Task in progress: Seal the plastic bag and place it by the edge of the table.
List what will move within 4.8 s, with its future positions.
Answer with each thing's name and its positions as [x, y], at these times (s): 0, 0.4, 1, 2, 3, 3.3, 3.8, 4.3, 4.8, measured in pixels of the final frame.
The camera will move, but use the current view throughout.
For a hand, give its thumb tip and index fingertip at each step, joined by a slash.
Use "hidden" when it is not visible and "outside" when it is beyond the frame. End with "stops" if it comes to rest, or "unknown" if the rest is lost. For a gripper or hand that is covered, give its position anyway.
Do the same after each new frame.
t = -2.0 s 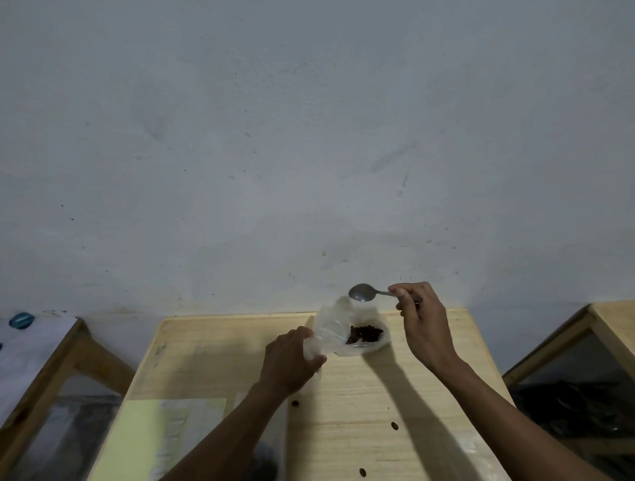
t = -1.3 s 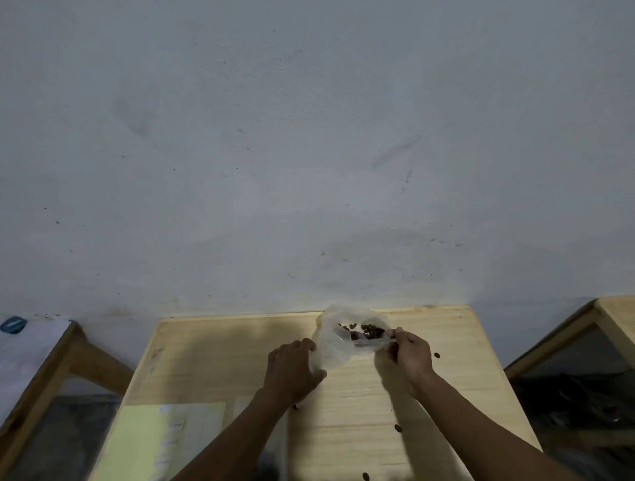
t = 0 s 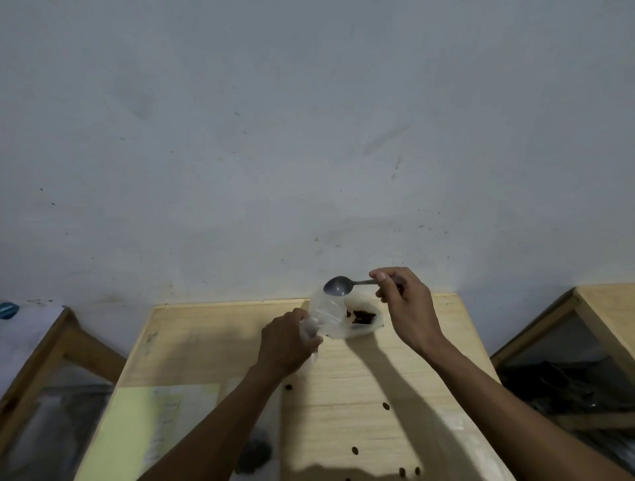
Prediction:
metal spoon: [361, 283] [385, 283] [369, 313] [358, 275] [373, 352] [373, 355] [375, 358] stops
translucent zip pouch: [321, 319] [317, 320] [304, 320] [320, 314] [304, 324] [306, 328] [310, 328] [327, 324] [328, 339]
left hand: [321, 334]/[306, 314] [318, 338]/[301, 317] [306, 335]/[289, 313] [321, 328]/[306, 309] [306, 340]/[287, 320] [308, 343]/[290, 321] [313, 344]/[295, 321] [332, 343]/[313, 314] [322, 339]/[314, 322]
right hand: [382, 272]/[371, 276] [404, 272]/[395, 276] [383, 306]/[376, 307] [373, 265]/[362, 268] [399, 337]/[389, 348] [395, 342]/[389, 357] [398, 342]/[403, 352] [340, 320]/[338, 314] [354, 306]/[348, 313]

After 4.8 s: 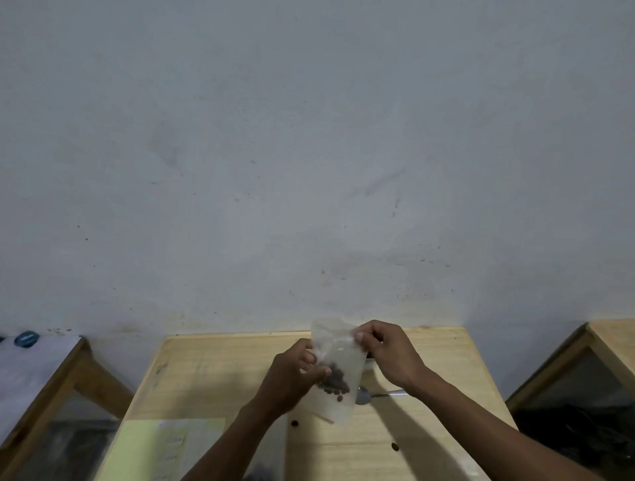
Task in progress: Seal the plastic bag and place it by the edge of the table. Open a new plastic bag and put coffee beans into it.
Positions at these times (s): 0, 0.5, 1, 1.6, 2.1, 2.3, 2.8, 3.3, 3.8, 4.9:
translucent zip pouch: [334, 371] [342, 362] [341, 360] [334, 357] [328, 363] [317, 359] [303, 366] [277, 398] [237, 469] [258, 452]
left hand: [329, 371]/[320, 353] [329, 356]/[319, 339] [333, 339]/[332, 342] [331, 339]/[331, 342] [320, 335]/[320, 339] [303, 333]/[302, 338] [279, 333]/[281, 338] [268, 387]/[265, 368] [250, 476]/[239, 448] [347, 411]/[332, 377]
right hand: [360, 338]/[354, 344] [368, 325]/[363, 332] [346, 345]/[347, 335] [340, 344]/[342, 340] [340, 341]/[342, 339] [343, 343]/[348, 347] [332, 344]/[337, 342] [316, 375]/[316, 381] [274, 480]/[273, 457] [406, 428]/[418, 391]

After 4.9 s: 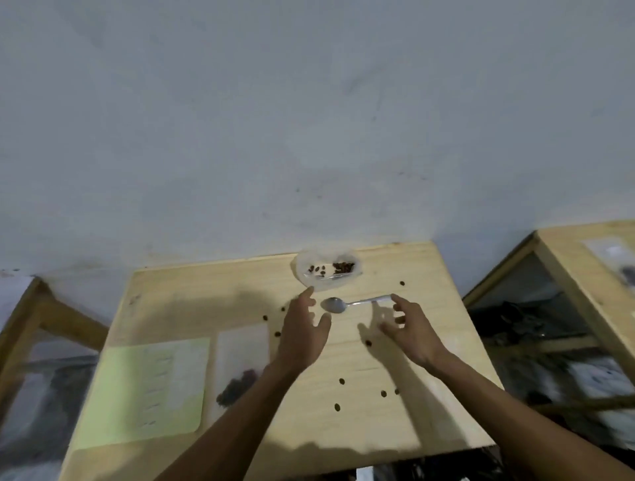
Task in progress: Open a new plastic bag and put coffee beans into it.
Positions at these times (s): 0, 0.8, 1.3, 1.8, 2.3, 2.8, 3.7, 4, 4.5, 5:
translucent zip pouch: [449, 382] [461, 388] [430, 310] [359, 243] [362, 212] [363, 223] [366, 240] [371, 234] [368, 240] [365, 243]
left hand: [328, 317]/[312, 290] [429, 359]/[414, 343] [395, 276]/[395, 273] [340, 223]/[340, 226] [347, 219]/[346, 219] [344, 232]/[343, 213] [346, 256]/[341, 233] [350, 249]/[344, 218] [363, 264]/[339, 233] [351, 274]/[335, 245]
right hand: [381, 325]/[391, 296] [461, 367]/[465, 355] [427, 290]/[422, 289] [350, 253]/[346, 234] [356, 228]/[349, 224] [358, 235]/[351, 238] [372, 237]/[367, 230] [382, 225]/[375, 219] [382, 225]/[374, 224] [381, 230]/[375, 232]

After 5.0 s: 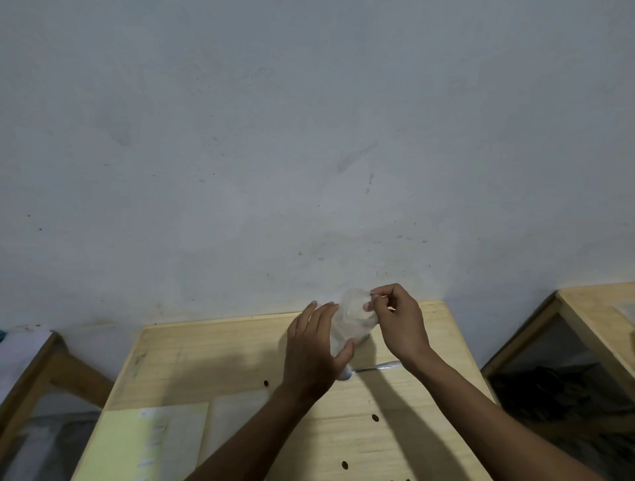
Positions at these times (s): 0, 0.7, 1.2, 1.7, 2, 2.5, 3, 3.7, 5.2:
metal spoon: [368, 369] [368, 369] [363, 378] [368, 332] [372, 356] [377, 342] [375, 335] [374, 333] [370, 305]
translucent zip pouch: [353, 318] [317, 335] [286, 357] [311, 360] [331, 375] [340, 376] [344, 376] [332, 360] [322, 344]
left hand: [350, 342]/[334, 310] [325, 358]/[305, 329] [297, 380]/[275, 350] [314, 388]/[301, 352] [329, 404]/[322, 365] [336, 406]/[330, 364] [342, 405]/[336, 362] [328, 386]/[321, 346] [326, 374]/[310, 343]
right hand: [379, 296]/[373, 298] [370, 334]/[363, 334] [375, 378]/[373, 378] [391, 347]/[376, 335] [397, 365]/[379, 354] [391, 338]/[382, 327] [389, 338]/[378, 335] [402, 332]/[389, 332] [391, 301]/[379, 304]

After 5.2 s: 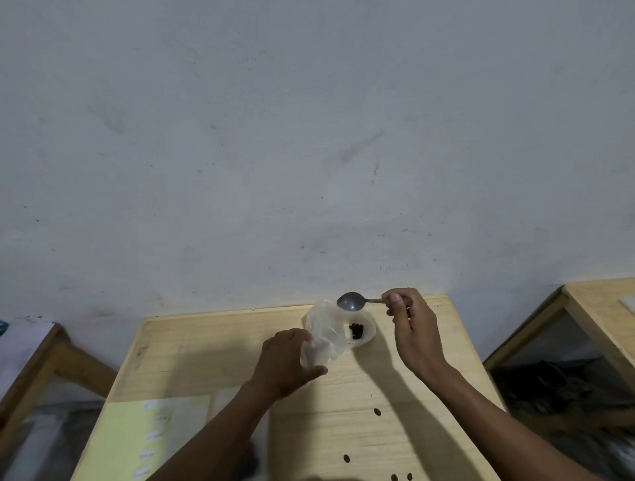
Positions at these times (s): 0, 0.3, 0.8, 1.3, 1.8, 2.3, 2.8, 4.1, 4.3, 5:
metal spoon: [374, 300] [377, 325] [383, 345] [374, 343] [380, 342] [382, 322] [376, 323] [375, 333] [382, 333] [376, 331]
translucent zip pouch: [324, 338] [337, 348] [349, 367] [349, 371] [341, 356] [335, 353] [335, 353] [332, 354] [333, 351] [336, 352]
left hand: [328, 368]/[312, 336] [337, 377]/[327, 342] [336, 391]/[337, 352] [337, 392]/[341, 352] [338, 381]/[330, 341] [338, 378]/[324, 342] [335, 380]/[323, 343] [332, 380]/[320, 344] [334, 376]/[320, 341] [339, 382]/[324, 344]
right hand: [395, 296]/[382, 298] [390, 324]/[378, 322] [405, 351]/[392, 347] [395, 351]/[386, 347] [403, 343]/[391, 340] [416, 318]/[403, 318] [403, 311]/[392, 318] [406, 331]/[393, 332] [416, 329]/[401, 331] [404, 334]/[390, 329]

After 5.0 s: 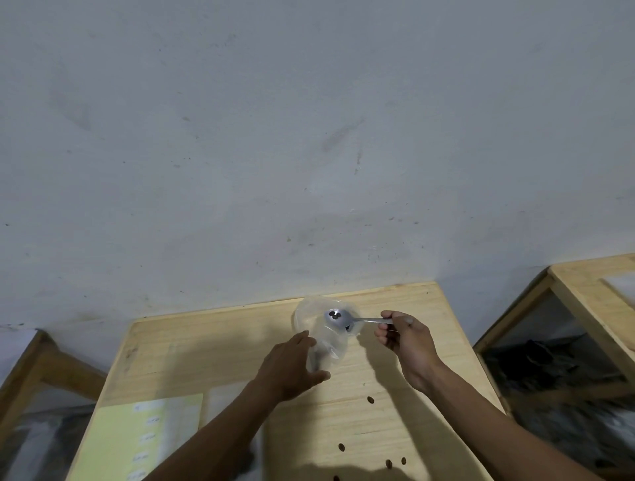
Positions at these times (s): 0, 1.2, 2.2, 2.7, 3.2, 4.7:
metal spoon: [366, 320] [371, 344] [368, 318] [386, 308] [363, 312] [366, 323]
translucent zip pouch: [327, 343] [338, 358] [333, 348] [321, 344] [325, 348] [327, 349]
crumpled plastic bag of coffee beans: [324, 314] [340, 325] [330, 308] [314, 308] [315, 308] [329, 311]
left hand: [331, 373]/[315, 336] [334, 383]/[330, 343] [337, 377]/[329, 340] [331, 365]/[317, 334] [332, 370]/[322, 337] [335, 373]/[324, 341]
right hand: [394, 322]/[380, 318] [392, 340]/[379, 340] [384, 326]/[375, 319] [422, 302]/[407, 304] [378, 302]/[368, 310] [393, 324]/[380, 323]

